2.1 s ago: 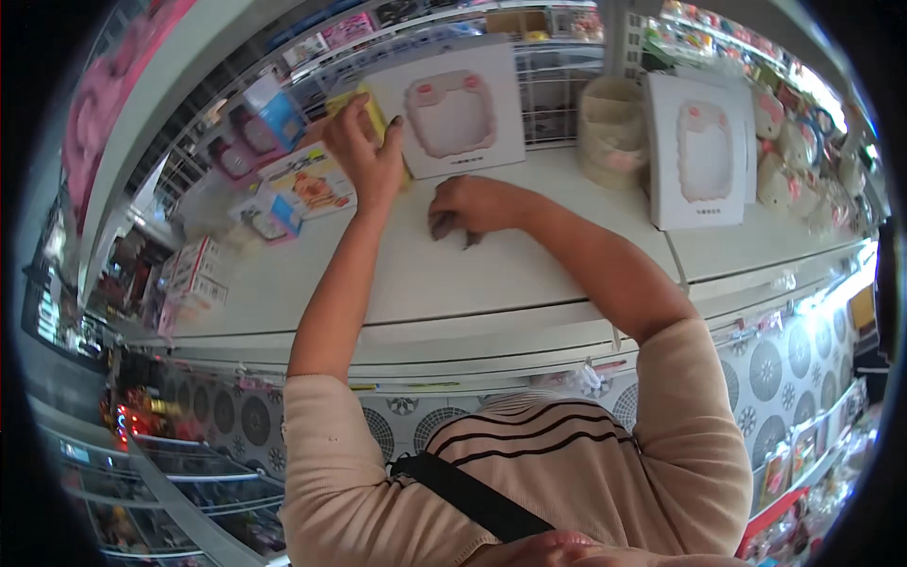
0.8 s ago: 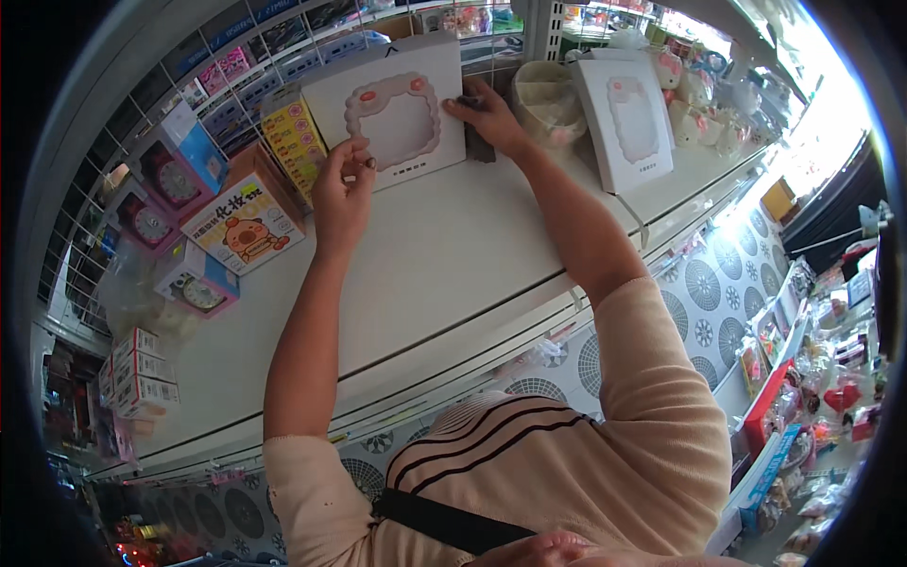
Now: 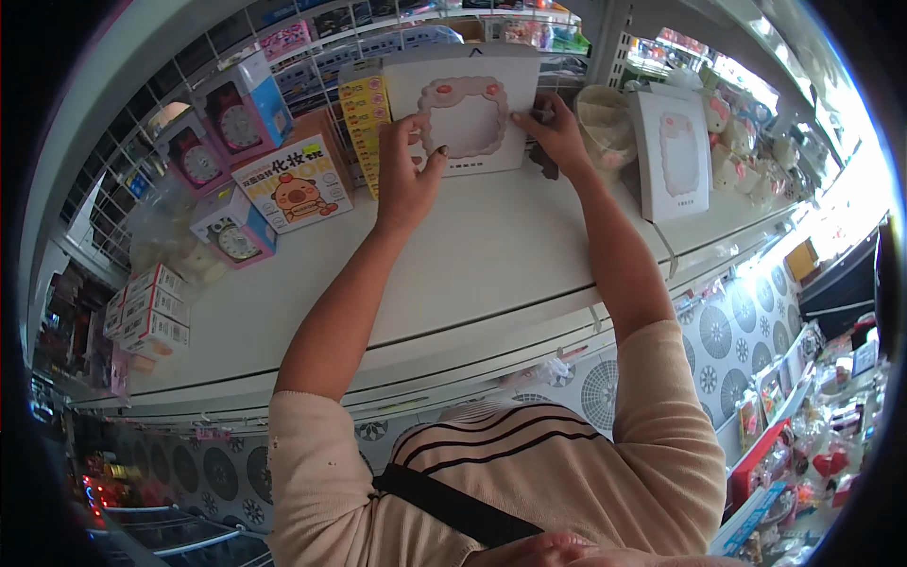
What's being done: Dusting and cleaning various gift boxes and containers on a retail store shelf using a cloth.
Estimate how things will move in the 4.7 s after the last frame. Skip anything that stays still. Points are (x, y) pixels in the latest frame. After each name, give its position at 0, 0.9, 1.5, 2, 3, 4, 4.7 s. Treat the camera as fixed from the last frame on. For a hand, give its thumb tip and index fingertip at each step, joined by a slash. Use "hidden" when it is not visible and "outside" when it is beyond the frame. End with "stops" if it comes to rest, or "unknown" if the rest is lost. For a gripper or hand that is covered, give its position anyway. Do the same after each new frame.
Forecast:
grey cleaning cloth: (544, 146) (567, 115) (493, 132) (441, 108) (535, 76) (576, 90) hidden
white mirror box with pink frame picture: (463, 116) (466, 144) (464, 146) (473, 146) (479, 147) (479, 149) (491, 179)
left hand: (443, 156)/(424, 119) (429, 140)/(406, 126) (413, 132)/(401, 122) (429, 141)/(411, 117) (441, 143)/(423, 123) (426, 141)/(407, 121) (428, 138)/(413, 115)
right hand: (513, 118)/(526, 101) (565, 76)/(566, 71) (507, 122)/(498, 105) (455, 180)/(446, 127) (567, 85)/(563, 72) (559, 96)/(528, 92) (564, 114)/(536, 95)

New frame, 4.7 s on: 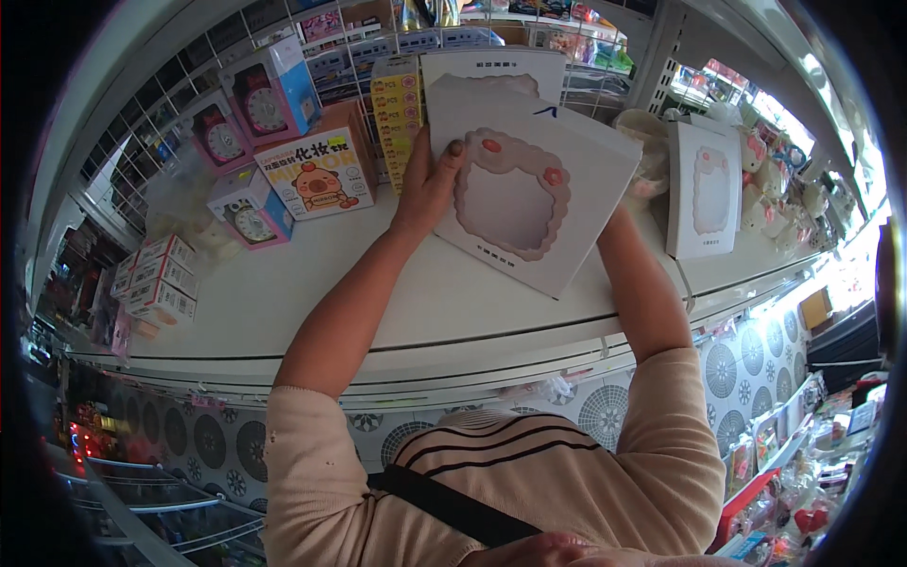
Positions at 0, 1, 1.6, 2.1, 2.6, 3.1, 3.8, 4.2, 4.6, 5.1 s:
grey cleaning cloth: hidden (595, 108) (603, 104) (609, 101) (606, 97) (618, 111) (618, 104) (581, 129) (561, 129) (541, 116)
white mirror box with pink frame picture: (517, 194) (524, 188) (521, 192) (520, 187) (522, 177) (509, 165) (505, 165) (487, 150) (485, 154) (494, 156)
left hand: (458, 144)/(445, 117) (465, 143)/(455, 125) (463, 144)/(457, 127) (471, 148)/(463, 138) (455, 142)/(452, 137) (443, 136)/(439, 130) (452, 138)/(444, 128) (419, 129)/(418, 124) (402, 136)/(393, 124) (413, 131)/(401, 123)
right hand: (601, 135)/(574, 112) (620, 138)/(576, 124) (606, 126)/(565, 120) (645, 121)/(604, 101) (638, 112)/(592, 95) (619, 102)/(571, 91) (604, 114)/(596, 94) (552, 113)/(562, 104) (534, 124)/(537, 112) (540, 133)/(551, 141)

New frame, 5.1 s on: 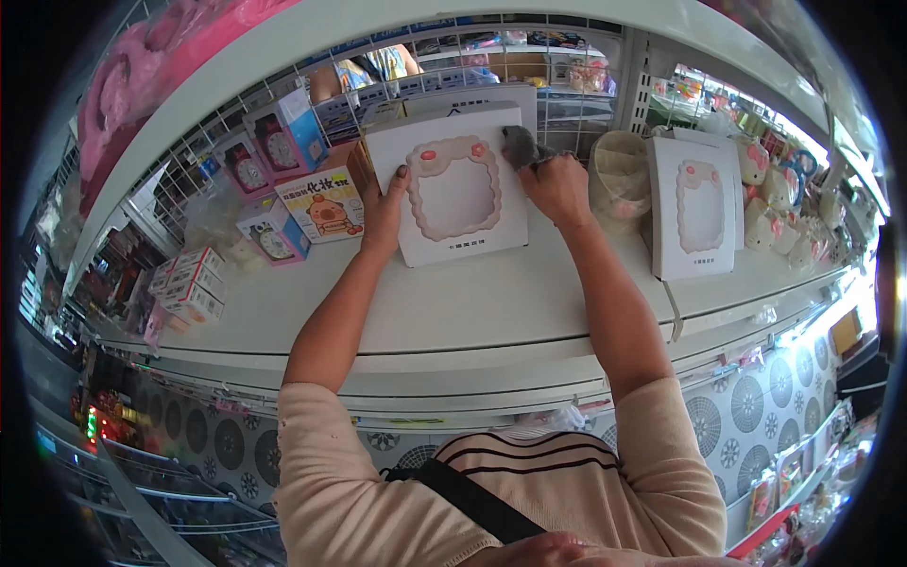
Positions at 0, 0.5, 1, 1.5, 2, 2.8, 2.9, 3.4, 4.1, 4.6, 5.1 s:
grey cleaning cloth: (522, 147) (448, 244) (443, 296) (436, 331) (458, 303) (466, 267) (482, 263) (475, 269) (479, 270) (469, 266) (475, 239)
white mirror box with pink frame picture: (452, 187) (464, 177) (507, 178) (546, 169) (569, 155) stops
white mirror box with pink frame picture: (475, 99) (475, 99) (475, 99) (475, 99) (475, 99) (464, 144) (482, 144) (478, 142) (480, 145) (496, 149) (507, 149)
left hand: (402, 168)/(398, 161) (415, 182)/(411, 170) (467, 224)/(453, 188) (510, 209)/(492, 177) (539, 199)/(521, 159) (467, 189)/(424, 157) (482, 184)/(435, 154) (475, 189)/(428, 152) (479, 180)/(432, 153) (486, 191)/(465, 168) (489, 194)/(485, 175)
right hand: (519, 163)/(534, 170) (468, 251)/(471, 245) (472, 291)/(474, 289) (470, 328)/(465, 325) (474, 317)/(460, 318) (485, 254)/(474, 251) (488, 257)/(475, 253) (488, 263)/(469, 262) (489, 270)/(469, 264) (489, 255)/(481, 250) (492, 230)/(476, 216)

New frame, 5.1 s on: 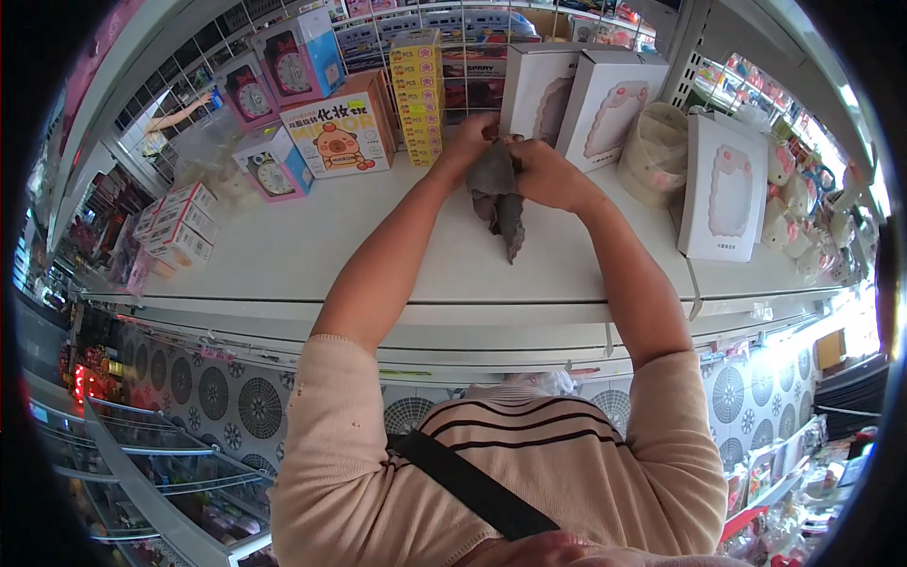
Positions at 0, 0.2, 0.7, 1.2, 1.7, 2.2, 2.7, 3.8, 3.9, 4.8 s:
grey cleaning cloth: (496, 187) (481, 182) (513, 87) (512, 90) (483, 93) (457, 155) (445, 160) (545, 111) (547, 115) (461, 181)
white mirror box with pink frame picture: (543, 96) (517, 96) (489, 122) (497, 115) (505, 115) (511, 107) (460, 79) (438, 133) (444, 140) (426, 190)
left hand: (514, 141)/(509, 121) (486, 136)/(482, 115) (468, 98)/(452, 72) (436, 77)/(429, 61) (431, 80)/(422, 69) (435, 81)/(426, 65) (361, 70)/(367, 64) (351, 67)/(369, 63) (359, 68)/(382, 66) (413, 101)/(430, 88)
right hand: (517, 179)/(499, 163) (499, 187)/(482, 173) (538, 95)/(532, 68) (496, 114)/(511, 110) (493, 129)/(498, 95) (462, 168)/(456, 103) (454, 191)/(437, 129) (524, 116)/(507, 93) (520, 127)/(507, 96) (485, 175)/(461, 134)

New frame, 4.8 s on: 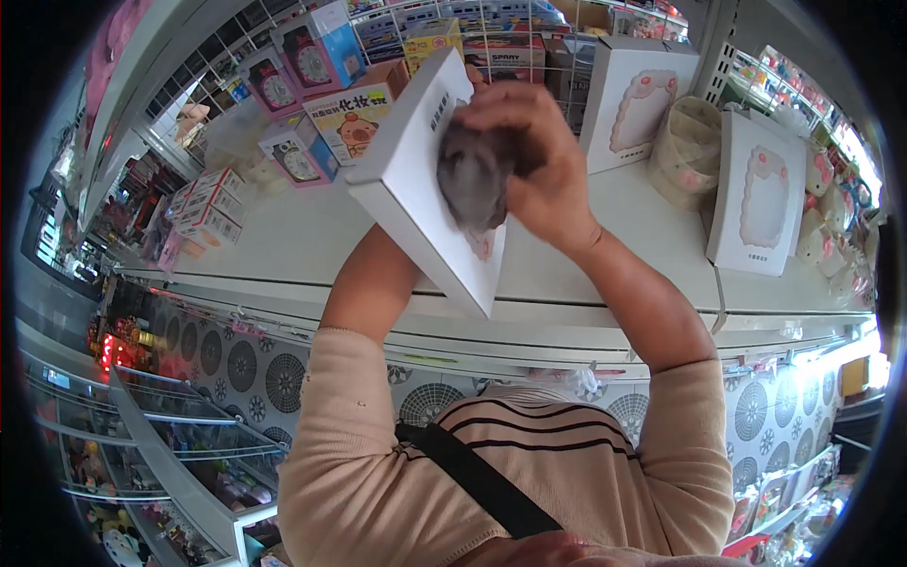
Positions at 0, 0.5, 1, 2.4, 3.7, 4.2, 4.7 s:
grey cleaning cloth: (476, 173) (467, 204) (486, 171) (496, 166) (517, 206) (496, 197) (499, 206)
white mirror box with pink frame picture: (437, 181) (394, 167) (417, 173) (393, 141) (481, 67) (555, 97) (570, 85)
left hand: (435, 91)/(452, 78) (431, 94)/(428, 78) (458, 87)/(463, 76) (365, 81)/(388, 69) (390, 63)/(394, 67) (525, 57)/(502, 54) (606, 92)/(558, 37)
right hand: (503, 168)/(474, 126) (490, 192)/(456, 168) (513, 165)/(483, 133) (510, 165)/(492, 139) (493, 190)/(511, 192) (491, 216)/(495, 198) (493, 227)/(500, 212)

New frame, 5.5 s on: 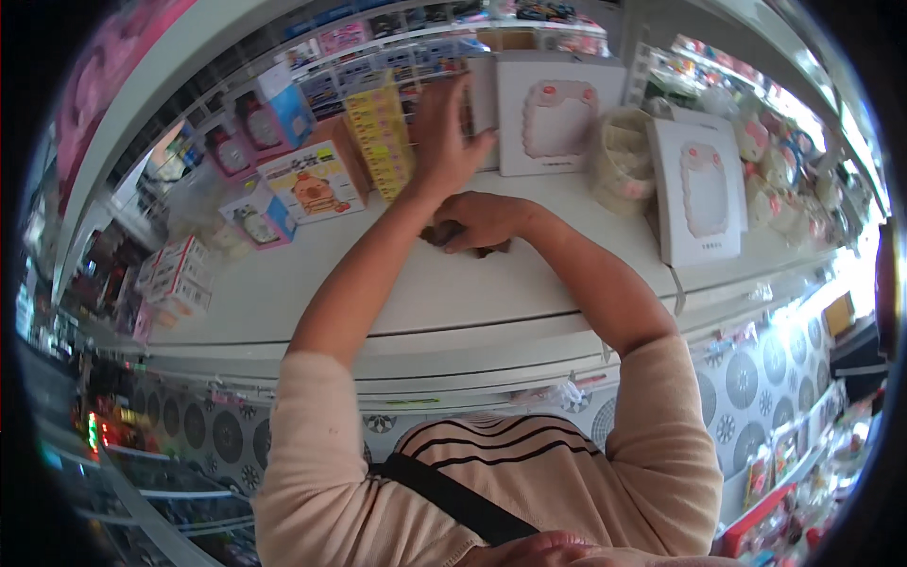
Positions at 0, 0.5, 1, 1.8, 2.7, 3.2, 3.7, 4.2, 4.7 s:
grey cleaning cloth: (449, 234) (472, 249) (450, 254) (409, 263) (445, 258) (447, 206) (464, 206) stops
white mirror box with pink frame picture: (701, 189) (701, 189) (699, 184) (518, 104) (543, 126) stops
white mirror box with pink frame picture: (723, 128) (723, 128) (723, 128) (723, 128) (723, 128) (723, 128) (723, 128) (711, 175) (729, 196)
left hand: (490, 132)/(465, 75) (606, 175)/(610, 173) (676, 218)/(663, 216) (462, 152)/(456, 136) (458, 155)/(458, 152) (448, 179)/(454, 170) (465, 197)/(464, 185) stops
right hand: (452, 256)/(451, 242) (424, 232)/(437, 230) (433, 248)/(444, 245) (422, 272)/(418, 265) (424, 247)/(417, 242) (434, 175)/(428, 167) (648, 134)/(639, 106) (707, 158)/(674, 93) (751, 180)/(739, 125)

